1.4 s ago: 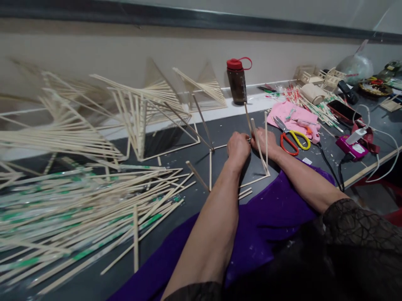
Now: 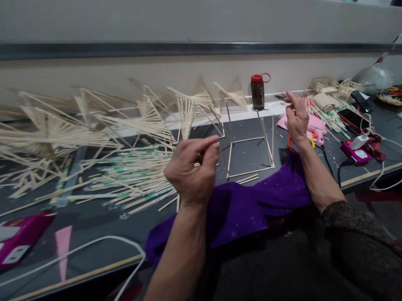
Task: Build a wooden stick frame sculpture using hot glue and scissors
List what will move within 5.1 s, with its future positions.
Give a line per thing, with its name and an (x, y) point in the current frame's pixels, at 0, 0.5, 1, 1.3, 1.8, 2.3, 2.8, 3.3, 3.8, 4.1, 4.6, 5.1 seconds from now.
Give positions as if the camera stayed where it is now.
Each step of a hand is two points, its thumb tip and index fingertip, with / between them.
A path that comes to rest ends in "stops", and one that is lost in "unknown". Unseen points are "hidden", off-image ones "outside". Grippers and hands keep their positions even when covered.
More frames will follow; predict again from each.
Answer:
left hand: (218, 146)/(220, 139) (219, 145)/(219, 137) (224, 145)/(224, 139) (220, 145)/(222, 139) (222, 145)/(224, 141) (221, 143)/(225, 141) (222, 143)/(224, 141) (221, 146)/(221, 142) (225, 146)/(226, 143) (226, 147)/(225, 142) (227, 148)/(228, 144) (229, 147)/(230, 143)
right hand: (288, 107)/(282, 96) (261, 126)/(262, 123) (261, 124)/(260, 119) (257, 128)/(258, 123) (247, 133)/(249, 132) (243, 137)/(246, 140) (242, 140)/(248, 143) (238, 146)/(241, 147) (235, 150)/(239, 150) stops

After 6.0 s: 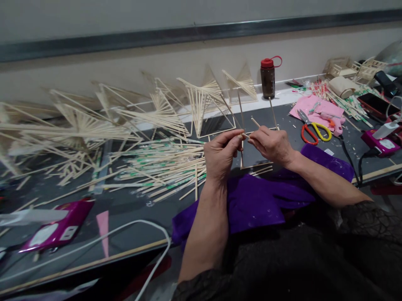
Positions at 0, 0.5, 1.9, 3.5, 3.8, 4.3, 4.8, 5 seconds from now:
pink hot glue gun: (330, 117) (330, 117) (330, 117) (350, 85) (317, 94) (276, 125) stops
right hand: (247, 140)/(250, 140) (253, 132)/(254, 133) (270, 134)/(270, 135) (340, 103)/(337, 104) (319, 110)/(312, 111) (279, 140)/(277, 137) stops

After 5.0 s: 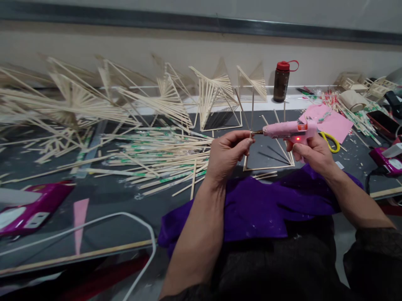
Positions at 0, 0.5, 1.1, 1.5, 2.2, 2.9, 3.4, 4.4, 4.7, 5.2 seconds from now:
wooden stick frame with square base: (268, 147) (268, 147) (267, 147) (268, 146) (267, 146) (272, 145) (275, 144) (270, 146) (267, 147) (265, 149)
pink hot glue gun: (292, 130) (292, 129) (292, 130) (293, 129) (290, 133) (327, 104) (327, 109) (342, 129) stops
right hand: (291, 145)/(289, 142) (292, 144)/(291, 145) (292, 144)/(290, 144) (292, 144)/(291, 144) (290, 146)/(290, 146) (328, 119)/(319, 114) (324, 134)/(321, 118) (294, 130)/(293, 131) (270, 131)/(274, 128) (265, 141)/(268, 144)

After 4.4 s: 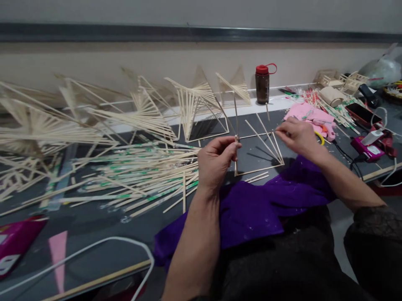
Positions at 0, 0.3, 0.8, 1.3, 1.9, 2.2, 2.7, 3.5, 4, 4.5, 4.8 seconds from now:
right hand: (279, 130)/(278, 131) (255, 133)/(260, 130) (252, 144)/(255, 146) (252, 146)/(254, 148) stops

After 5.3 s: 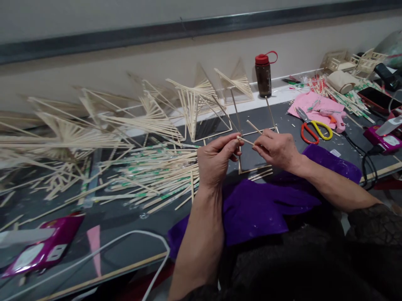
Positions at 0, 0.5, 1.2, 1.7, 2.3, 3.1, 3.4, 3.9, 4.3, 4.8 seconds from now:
right hand: (252, 145)/(255, 147) (253, 146)/(256, 146) (252, 145)/(256, 146) (252, 145)/(256, 146) (252, 146)/(256, 146) (252, 146)/(256, 147) (252, 145)/(257, 146) (254, 141)/(256, 141) (272, 120)/(274, 130) (251, 148)/(248, 143)

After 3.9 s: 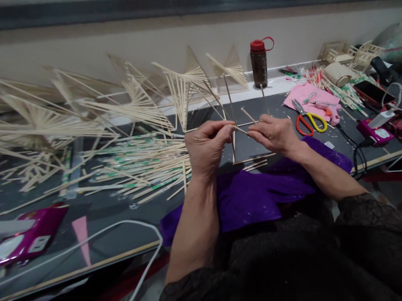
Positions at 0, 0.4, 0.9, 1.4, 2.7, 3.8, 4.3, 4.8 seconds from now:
left hand: (230, 128)/(233, 125) (230, 127)/(233, 125) (231, 128)/(235, 127) (231, 128)/(236, 127) (233, 135)/(233, 128) (235, 136)/(235, 131) (233, 134)/(233, 131) (233, 133)/(232, 131)
right hand: (248, 130)/(250, 132) (266, 109)/(268, 120) (245, 138)/(242, 133) (245, 137)/(243, 135) (245, 135)/(244, 135) (271, 106)/(267, 112) (309, 88)/(303, 95) (388, 68)/(374, 77)

